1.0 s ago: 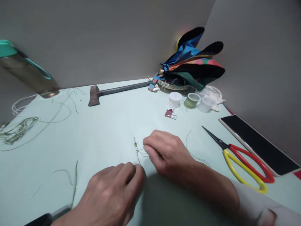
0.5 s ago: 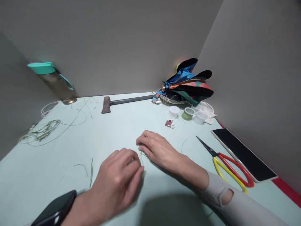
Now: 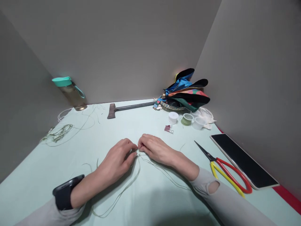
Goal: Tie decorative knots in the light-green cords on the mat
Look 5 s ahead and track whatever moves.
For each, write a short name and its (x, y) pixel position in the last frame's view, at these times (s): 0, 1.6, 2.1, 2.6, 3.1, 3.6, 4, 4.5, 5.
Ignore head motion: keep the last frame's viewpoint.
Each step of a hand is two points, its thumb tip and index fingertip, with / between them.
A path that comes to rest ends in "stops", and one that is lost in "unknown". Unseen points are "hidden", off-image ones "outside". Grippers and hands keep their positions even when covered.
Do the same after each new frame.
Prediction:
light-green and white knotted cords: (139, 155) (141, 155) (143, 153) (140, 156) (137, 151) (134, 149) stops
left hand: (139, 153)/(138, 150) (140, 146)/(139, 153) unknown
right hand: (135, 153)/(134, 145) (131, 149)/(140, 148) (138, 146)/(144, 148) (139, 148)/(143, 149) (137, 147)/(142, 151) (140, 157)/(144, 157) (140, 150)/(145, 158) (137, 156)/(142, 166) (144, 154)/(152, 166)

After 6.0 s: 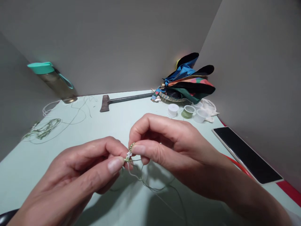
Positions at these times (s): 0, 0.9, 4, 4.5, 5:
light-green and white knotted cords: (128, 158) (129, 156) (162, 173) (161, 174) (155, 171)
right hand: (129, 149)/(136, 154) (133, 156)/(130, 154) (160, 184)/(164, 175) (159, 179)/(161, 173) (160, 173)/(165, 180)

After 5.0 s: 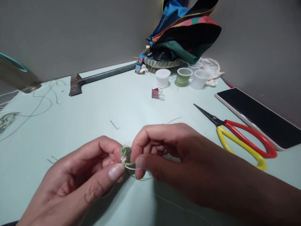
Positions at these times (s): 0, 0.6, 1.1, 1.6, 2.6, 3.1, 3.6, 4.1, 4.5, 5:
light-green and white knotted cords: (124, 161) (126, 160) (126, 158) (125, 155) (128, 158) (124, 157) (126, 158) (128, 161) (127, 161) (131, 164)
left hand: (126, 146)/(132, 149) (129, 160)/(124, 164) (123, 155)/(128, 157) (119, 154)/(122, 162) (125, 154)/(122, 171) (122, 153)/(124, 168) (124, 147)/(127, 155) (119, 157)/(120, 176) (126, 155)/(124, 175) (124, 158)/(125, 176)
right hand: (135, 162)/(138, 173) (141, 159)/(142, 168) (142, 155)/(140, 157) (138, 157)/(139, 170) (147, 176)/(148, 173) (139, 155)/(146, 168) (130, 165)/(132, 163) (134, 167)/(149, 181) (135, 166)/(144, 181) (135, 158)/(139, 166)

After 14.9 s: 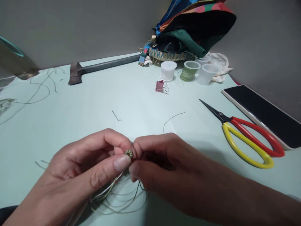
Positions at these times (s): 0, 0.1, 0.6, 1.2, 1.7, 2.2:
light-green and white knotted cords: (129, 161) (126, 160) (121, 156) (121, 159) (119, 158) (126, 158)
right hand: (127, 168)/(139, 183) (126, 167)/(137, 189) (135, 160)/(127, 185) (138, 183)/(128, 196) (145, 167)/(116, 172) (136, 144)/(134, 165)

